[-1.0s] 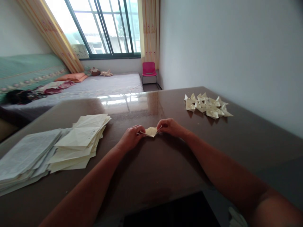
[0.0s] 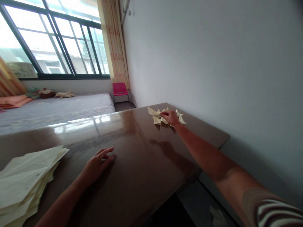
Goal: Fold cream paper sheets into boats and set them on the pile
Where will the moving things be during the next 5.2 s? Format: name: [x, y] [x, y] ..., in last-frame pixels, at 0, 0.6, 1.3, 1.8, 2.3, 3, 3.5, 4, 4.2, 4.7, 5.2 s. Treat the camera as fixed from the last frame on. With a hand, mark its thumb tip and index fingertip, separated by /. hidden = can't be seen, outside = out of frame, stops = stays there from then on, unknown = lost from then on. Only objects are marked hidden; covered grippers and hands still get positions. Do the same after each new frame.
cream paper boat: [154, 112] [171, 115] stops
creased cream paper sheet: [21, 178] [21, 178] [21, 178] [21, 178] [22, 179] [26, 176] [29, 175] [29, 174] [29, 174] [118, 153] [123, 153]
left hand: [114, 157]/[115, 149] [114, 158]/[118, 154] [57, 162]/[38, 160] [58, 167]/[51, 168] [54, 164]/[35, 169] unknown
right hand: [161, 115]/[160, 115] [165, 119]/[163, 117] [129, 159]/[125, 159] [130, 159]/[125, 160] [131, 157]/[127, 160] [131, 157]/[128, 160] unknown

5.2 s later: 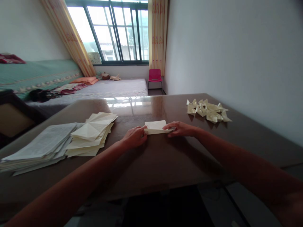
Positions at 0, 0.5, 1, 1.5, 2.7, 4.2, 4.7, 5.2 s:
left hand: [146, 135]/[147, 134] [147, 128]/[149, 122] [150, 130]/[153, 128] [158, 138]/[162, 132] [151, 133]/[155, 132] [147, 143]/[153, 135] [161, 145]/[159, 132] [162, 146]/[158, 133]
right hand: [171, 136]/[165, 130] [162, 126]/[163, 119] [162, 126]/[162, 125] [163, 130]/[162, 130] [166, 131]/[165, 131] [158, 125]/[162, 126] stops

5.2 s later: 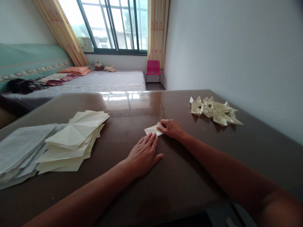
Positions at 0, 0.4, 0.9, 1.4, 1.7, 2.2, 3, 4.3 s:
creased cream paper sheet: [154, 131] [154, 131] [155, 131] [154, 131] [155, 132] [156, 130] [154, 129] [160, 127]
left hand: [163, 156]/[159, 138] [163, 152]/[159, 137] [162, 151]/[159, 137] [158, 149]/[156, 138] [155, 146]/[153, 144] [153, 141]/[150, 142] [144, 136]/[149, 130] [149, 132]/[149, 122]
right hand: [158, 127]/[163, 128] [157, 127]/[162, 128] [161, 127]/[157, 124] [161, 148]/[158, 132] [158, 143]/[160, 130] [159, 133]/[158, 121] [164, 139]/[161, 138] [164, 121]/[163, 123]

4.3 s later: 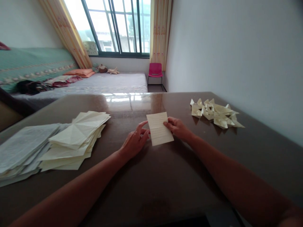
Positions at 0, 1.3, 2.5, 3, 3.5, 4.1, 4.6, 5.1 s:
creased cream paper sheet: [160, 129] [154, 132] [154, 132] [154, 131] [157, 132] [156, 132] [155, 128] [157, 138]
left hand: [148, 133]/[149, 123] [145, 141]/[151, 142] [148, 143]/[155, 140] [152, 147]/[159, 140] [156, 147]/[165, 140] [147, 139]/[154, 133] [143, 136]/[149, 130] [152, 150]/[157, 150]
right hand: [163, 123]/[162, 124] [159, 137]/[163, 139] [159, 135]/[162, 136] [159, 136]/[162, 136] [164, 128]/[164, 130] [159, 143]/[158, 137] [165, 133]/[164, 134] [164, 136]/[162, 138]

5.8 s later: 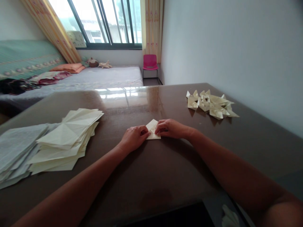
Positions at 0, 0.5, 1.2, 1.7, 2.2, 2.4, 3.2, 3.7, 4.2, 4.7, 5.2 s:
creased cream paper sheet: [153, 130] [152, 130] [152, 129] [150, 130] [152, 131] [152, 131] [150, 132] [148, 142] [146, 148] [147, 135] [147, 137]
left hand: [149, 133]/[146, 136] [149, 133]/[146, 135] [152, 140]/[152, 140] [152, 146]/[152, 140] [148, 141]/[143, 143] [149, 139]/[143, 141] [148, 138]/[148, 122] [147, 143]/[151, 126] [147, 142]/[152, 137] [141, 131]/[143, 124] [148, 149]/[147, 138]
right hand: [159, 135]/[157, 136] [159, 141]/[155, 137] [158, 140]/[154, 138] [163, 141]/[157, 141] [160, 128]/[160, 125] [156, 131]/[156, 118] [155, 134]/[148, 120] [155, 133]/[149, 124] [156, 151]/[147, 144] [154, 137]/[152, 134] [153, 144]/[150, 138]

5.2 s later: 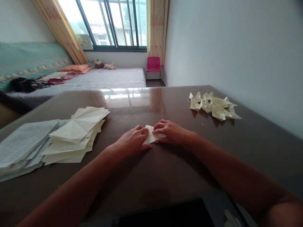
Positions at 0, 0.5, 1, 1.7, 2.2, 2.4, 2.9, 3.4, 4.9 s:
left hand: [152, 146]/[150, 136] [149, 142]/[149, 137] [148, 139]/[146, 142] [144, 133]/[146, 129] [148, 140]/[153, 135] [148, 142]/[153, 135] [148, 142]/[153, 135] [148, 142]/[152, 136] [142, 140]/[141, 142]
right hand: [156, 141]/[153, 136] [156, 142]/[155, 136] [158, 136]/[156, 137] [157, 129]/[158, 129] [156, 129]/[158, 128] [156, 129]/[158, 128] [156, 129]/[158, 128] [159, 139]/[155, 136] [163, 128]/[162, 128]

